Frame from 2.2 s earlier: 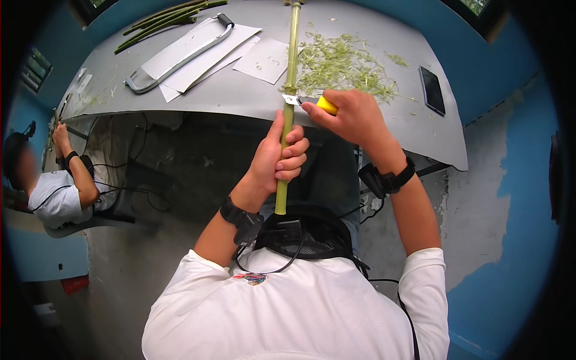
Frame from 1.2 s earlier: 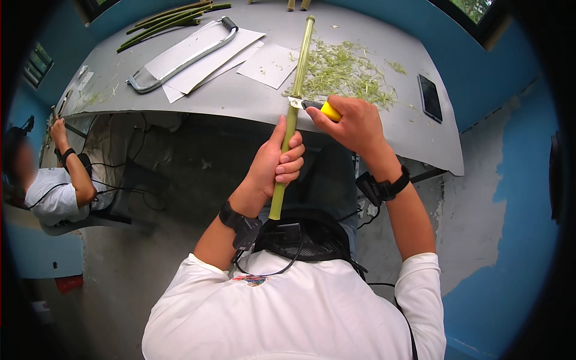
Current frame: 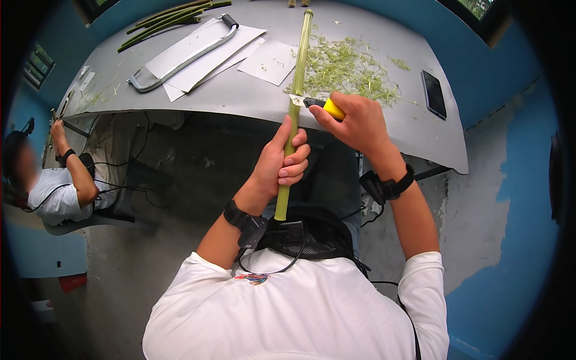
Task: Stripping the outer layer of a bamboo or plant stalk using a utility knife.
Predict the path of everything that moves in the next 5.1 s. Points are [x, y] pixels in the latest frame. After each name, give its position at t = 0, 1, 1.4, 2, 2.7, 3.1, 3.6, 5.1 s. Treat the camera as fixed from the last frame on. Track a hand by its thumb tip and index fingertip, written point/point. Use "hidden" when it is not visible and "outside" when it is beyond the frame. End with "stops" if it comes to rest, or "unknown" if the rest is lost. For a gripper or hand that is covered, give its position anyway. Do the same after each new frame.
left hand: [284, 117]/[293, 145] [285, 126]/[292, 156] [285, 121]/[302, 147] [289, 131]/[303, 158] [279, 121]/[294, 146] [287, 120]/[300, 147] [276, 122]/[286, 149] [276, 115]/[295, 141]

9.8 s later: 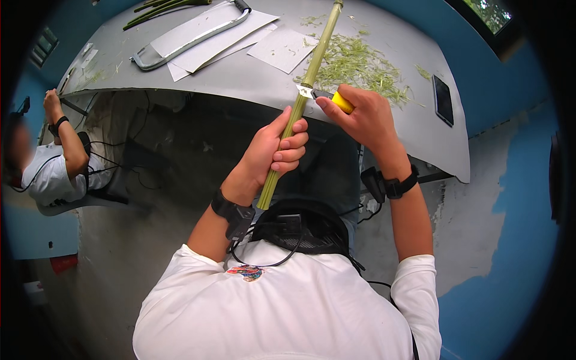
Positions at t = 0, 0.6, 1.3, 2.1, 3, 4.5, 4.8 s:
yellow utility knife: [337, 100] [333, 97] [335, 101] [337, 101] [337, 99] [338, 99] [351, 81]
left hand: [288, 107]/[293, 131] [289, 107]/[298, 130] [286, 103]/[293, 132] [281, 109]/[279, 139] [287, 106]/[292, 133] [297, 103]/[302, 132] [297, 113]/[304, 139]
right hand: [317, 105]/[351, 112] [315, 102]/[347, 107] [316, 105]/[349, 112] [319, 105]/[352, 112] [319, 104]/[349, 109] [321, 101]/[352, 108] [334, 83]/[359, 98]

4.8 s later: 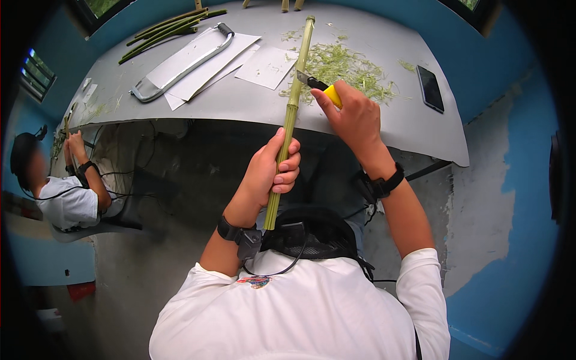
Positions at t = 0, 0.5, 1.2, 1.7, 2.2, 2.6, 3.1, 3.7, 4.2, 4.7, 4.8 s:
green bamboo stalk: [292, 111] [280, 105] [251, 82] [278, 101] [271, 121] [269, 122] [271, 126] stops
yellow utility knife: [328, 91] [329, 93] [352, 144] [353, 135] [317, 116] [310, 113] [319, 101] [307, 112] [306, 113] [317, 99] [323, 94]
left hand: [282, 129]/[292, 152] [269, 117]/[297, 127] [276, 116]/[307, 117] [272, 140]/[283, 147] [258, 156]/[264, 157] [257, 157]/[264, 160] [260, 161]/[264, 161] [259, 160]/[270, 168] [261, 163]/[261, 165] [261, 166]/[255, 162] [263, 167]/[256, 163]
right hand: [312, 96]/[339, 106] [313, 96]/[340, 105] [332, 152]/[336, 149] [335, 139]/[353, 145] [304, 121]/[332, 123] [296, 118]/[325, 119] [306, 102]/[333, 112] [293, 118]/[322, 121] [292, 116]/[322, 122] [302, 104]/[332, 111] [307, 98]/[336, 107]

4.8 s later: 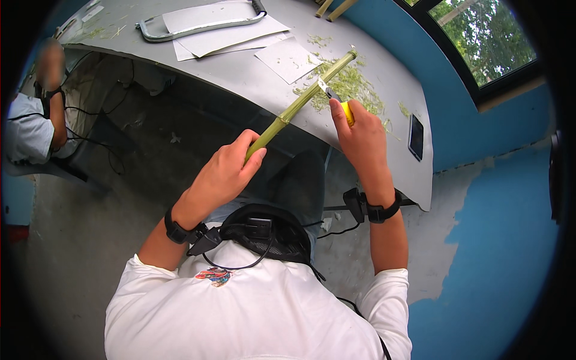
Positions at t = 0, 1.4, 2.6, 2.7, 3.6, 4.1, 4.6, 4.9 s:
green bamboo stalk: [282, 121] [273, 125] stops
yellow utility knife: [343, 108] [344, 105] [340, 124] [338, 123] [339, 125] [353, 117] [331, 127] [330, 128]
left hand: [262, 154]/[255, 148] [249, 151]/[244, 150] [247, 151]/[241, 151] stops
right hand: [329, 106]/[347, 124] [333, 103]/[351, 121] [327, 123]/[349, 139] [326, 122]/[348, 138] [325, 123]/[347, 139] [339, 114]/[359, 132] [318, 128]/[341, 142] [317, 128]/[340, 142]

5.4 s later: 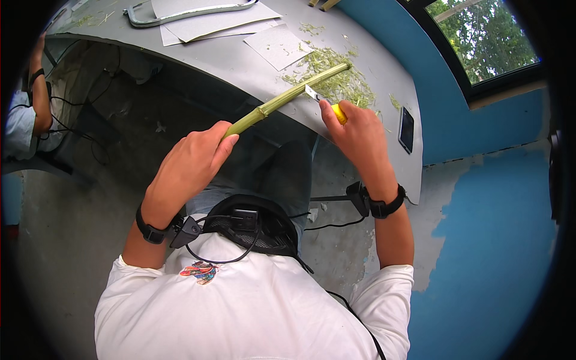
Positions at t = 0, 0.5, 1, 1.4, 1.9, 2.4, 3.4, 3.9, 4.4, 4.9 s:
yellow utility knife: [335, 109] [321, 117] [327, 110] [331, 112] [350, 103] [332, 111] [344, 103] [347, 98] [360, 91] [341, 105]
right hand: [323, 105]/[344, 124] [308, 115]/[332, 131] [316, 107]/[338, 127] [318, 109]/[340, 130] [336, 100]/[355, 119] [321, 108]/[343, 126] [331, 100]/[350, 121] [335, 94]/[353, 115] [354, 86]/[357, 99] [330, 101]/[345, 120]

